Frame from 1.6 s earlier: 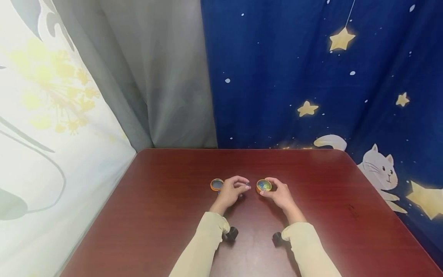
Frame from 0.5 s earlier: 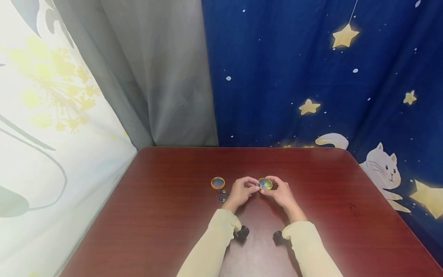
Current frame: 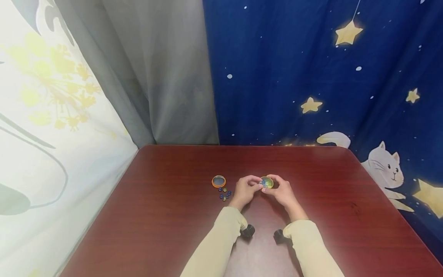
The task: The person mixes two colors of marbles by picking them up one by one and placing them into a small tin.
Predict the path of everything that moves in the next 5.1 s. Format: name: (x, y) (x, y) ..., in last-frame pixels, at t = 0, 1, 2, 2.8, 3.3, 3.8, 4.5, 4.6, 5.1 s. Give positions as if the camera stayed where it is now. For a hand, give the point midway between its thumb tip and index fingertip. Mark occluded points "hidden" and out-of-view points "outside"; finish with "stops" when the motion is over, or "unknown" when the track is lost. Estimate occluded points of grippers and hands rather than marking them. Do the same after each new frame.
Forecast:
left hand: (259, 183) (258, 185) (258, 188) (257, 188) (256, 188) (251, 185) (244, 185) (241, 185) (230, 185)

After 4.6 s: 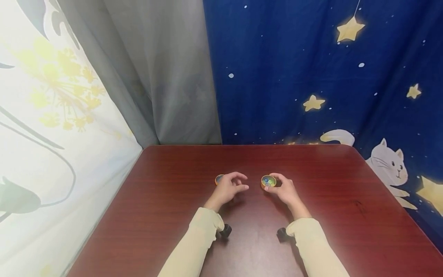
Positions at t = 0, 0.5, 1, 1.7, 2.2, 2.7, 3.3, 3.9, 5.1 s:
left hand: (244, 183) (232, 184) (224, 184) (220, 192) (221, 195) (222, 197) (222, 196) (221, 196) (224, 190)

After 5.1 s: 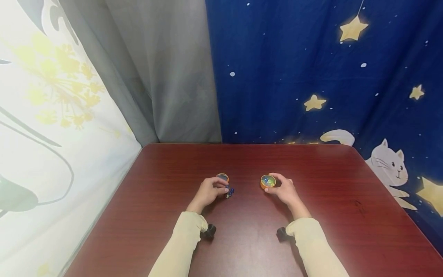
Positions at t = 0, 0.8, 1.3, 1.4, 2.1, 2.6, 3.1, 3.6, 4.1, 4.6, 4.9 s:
blue marble: (227, 187) (239, 185) (247, 184) (247, 184) (249, 184) (257, 183) (262, 183) stops
left hand: (224, 188) (236, 185) (244, 186) (244, 185) (246, 184) (254, 184) (259, 184) stops

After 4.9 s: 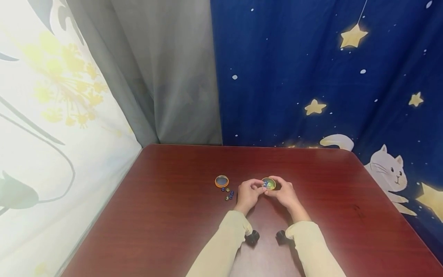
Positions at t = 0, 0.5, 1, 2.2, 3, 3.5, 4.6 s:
left hand: (262, 186) (261, 188) (263, 189) (258, 190) (249, 185) (238, 187) (226, 197)

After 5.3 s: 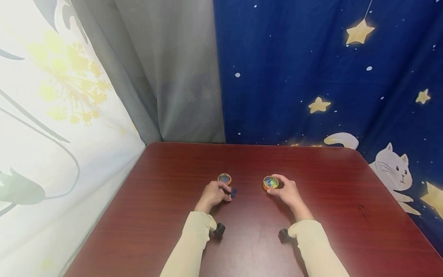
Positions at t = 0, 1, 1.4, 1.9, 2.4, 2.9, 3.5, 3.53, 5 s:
yellow marble: (230, 196) (229, 196) (230, 196) (230, 196) (231, 195) (234, 193) (244, 185) (245, 185) (265, 185)
left hand: (227, 197) (226, 197) (227, 198) (228, 198) (228, 197) (230, 194) (240, 186) (241, 186) (262, 185)

